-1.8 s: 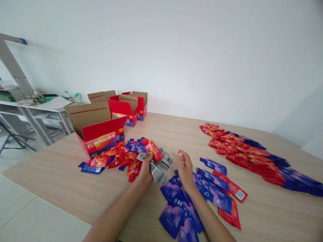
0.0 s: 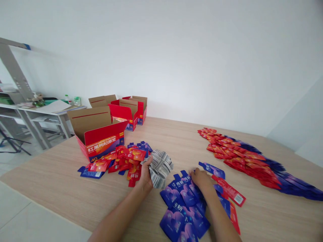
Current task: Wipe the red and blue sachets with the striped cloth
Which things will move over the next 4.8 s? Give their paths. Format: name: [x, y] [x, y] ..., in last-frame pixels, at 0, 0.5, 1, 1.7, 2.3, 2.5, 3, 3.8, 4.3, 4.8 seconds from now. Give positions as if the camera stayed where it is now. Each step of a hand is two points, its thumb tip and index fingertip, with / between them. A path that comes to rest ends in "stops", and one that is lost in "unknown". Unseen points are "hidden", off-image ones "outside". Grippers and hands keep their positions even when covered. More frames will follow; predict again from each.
striped cloth: [160, 168] [164, 174] [165, 174] [166, 172] [172, 172] [173, 177] [168, 185] [160, 170] [172, 188] [163, 177]
blue sachet: hidden hidden hidden [202, 170] [196, 166] [187, 168] [163, 167] [167, 159] [173, 159] [167, 160]
left hand: [154, 156]/[159, 153] [160, 161]/[164, 159] [161, 163]/[164, 161] [162, 163]/[164, 159] [165, 160]/[171, 159] [170, 163]/[177, 163] [161, 160]/[169, 162] [146, 154]/[161, 152] [166, 161]/[178, 168] [155, 154]/[166, 157]
right hand: [192, 170]/[196, 172] [192, 174]/[195, 173] [192, 174]/[195, 172] [194, 164]/[192, 166] [206, 159]/[198, 161] [199, 161]/[188, 164] [167, 169]/[165, 162] [167, 165]/[170, 160] [173, 162]/[175, 156] [168, 164]/[169, 159]

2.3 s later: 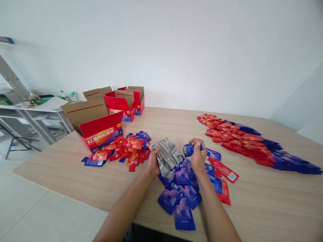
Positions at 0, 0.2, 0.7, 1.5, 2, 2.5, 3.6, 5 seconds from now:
striped cloth: [168, 157] [170, 161] [165, 168] [156, 155] [168, 170] [160, 161] [161, 164] [162, 165]
blue sachet: [190, 149] [181, 152] [159, 152] [163, 145] [169, 144] [163, 146] [165, 149] [161, 154]
left hand: [161, 146]/[167, 145] [166, 149]/[173, 148] [158, 147]/[165, 147] [142, 142]/[156, 139] [162, 147]/[173, 152] [151, 141]/[161, 143] [161, 144]/[170, 144] [154, 143]/[168, 145]
right hand: [200, 142]/[192, 145] [192, 144]/[183, 148] [163, 154]/[161, 148] [163, 151]/[166, 146] [169, 147]/[170, 142] [164, 150]/[165, 146] [164, 157]/[162, 144] [166, 161]/[160, 147]

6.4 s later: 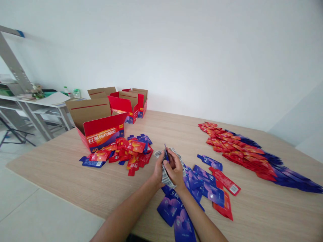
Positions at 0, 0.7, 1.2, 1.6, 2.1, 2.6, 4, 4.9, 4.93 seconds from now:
striped cloth: [168, 169] [163, 166] [167, 169] [165, 169] [159, 162] [166, 160] [155, 159] [160, 165] [158, 165]
blue sachet: [167, 156] [162, 155] [167, 158] [172, 151] [169, 153] [160, 159] [166, 151] stops
left hand: [163, 152]/[171, 150] [154, 150]/[162, 150] [165, 153]/[172, 154] [167, 154]/[174, 154] [158, 149]/[167, 148] [156, 150]/[159, 154] [146, 144]/[159, 144] [153, 145]/[170, 144] [151, 145]/[168, 143]
right hand: [165, 160]/[168, 151] [164, 159]/[162, 151] [163, 159]/[164, 151] [169, 157]/[169, 149] [164, 159]/[169, 147] [161, 165]/[161, 151] [165, 157]/[167, 150] [169, 160]/[164, 149] [169, 160]/[163, 149]

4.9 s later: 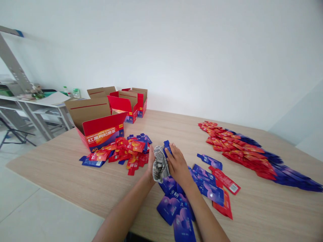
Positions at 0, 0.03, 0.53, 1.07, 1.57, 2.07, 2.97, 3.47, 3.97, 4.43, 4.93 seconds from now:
striped cloth: [159, 165] [158, 164] [156, 159] [161, 162] [164, 157] [156, 153] [163, 166] [158, 152] [168, 159] [155, 158] [158, 163]
blue sachet: [168, 151] [167, 151] [163, 151] [164, 159] [159, 153] [157, 160] [167, 155] [152, 158] [155, 155] [162, 154] [161, 154]
left hand: [153, 144]/[169, 143] [151, 144]/[168, 143] [146, 146]/[163, 143] [153, 148]/[166, 148] [151, 145]/[160, 151] [144, 144]/[153, 144] [158, 148]/[170, 151] [145, 143]/[149, 149] [154, 150]/[156, 154] [148, 144]/[157, 147] [153, 146]/[164, 145]
right hand: [169, 159]/[164, 148] [168, 160]/[163, 149] [165, 162]/[160, 151] [158, 177]/[160, 151] [158, 166]/[156, 153] [152, 174]/[153, 156] [167, 157]/[168, 146] [155, 169]/[151, 156] [158, 166]/[154, 153] [167, 158]/[163, 149] [161, 164]/[160, 151]

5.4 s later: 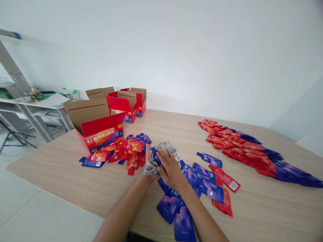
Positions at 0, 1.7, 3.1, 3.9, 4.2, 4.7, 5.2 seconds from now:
striped cloth: [158, 159] [153, 159] hidden [167, 174] [157, 165] [163, 170] [154, 162]
blue sachet: [156, 157] [153, 149] hidden [157, 143] stops
blue sachet: [185, 175] [185, 175] [185, 175] [178, 166] [166, 154] [172, 150] [162, 148]
right hand: [156, 168]/[154, 153] [160, 160]/[157, 154] [180, 160]/[181, 158] [181, 149]/[180, 147] [170, 155]/[168, 147] [171, 155]/[168, 147] [164, 160]/[160, 153]

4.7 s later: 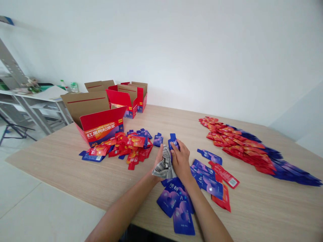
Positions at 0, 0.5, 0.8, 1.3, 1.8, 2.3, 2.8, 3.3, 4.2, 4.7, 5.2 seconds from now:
striped cloth: [164, 165] [155, 158] [152, 152] [156, 154] [162, 160] [158, 151] [155, 155] [161, 161] [155, 156] [163, 163] hidden
blue sachet: [174, 147] [163, 144] [160, 148] [162, 145] [164, 148] [153, 148] [168, 148] [173, 146] [168, 148] [173, 145] [172, 145]
left hand: [162, 144]/[175, 143] [147, 141]/[164, 142] [142, 139]/[157, 135] [151, 140]/[160, 136] [156, 143]/[168, 143] [144, 140]/[153, 143] [148, 138]/[163, 140] [156, 140]/[166, 150] [145, 138]/[164, 137] [156, 141]/[172, 144] unknown
right hand: [172, 151]/[169, 143] [165, 156]/[160, 149] [153, 167]/[157, 149] [155, 168]/[160, 147] [162, 165]/[163, 147] [158, 162]/[155, 149] [168, 151]/[171, 143] [171, 149]/[179, 141] [168, 152]/[169, 144] [171, 151]/[173, 144] [171, 151]/[171, 144]

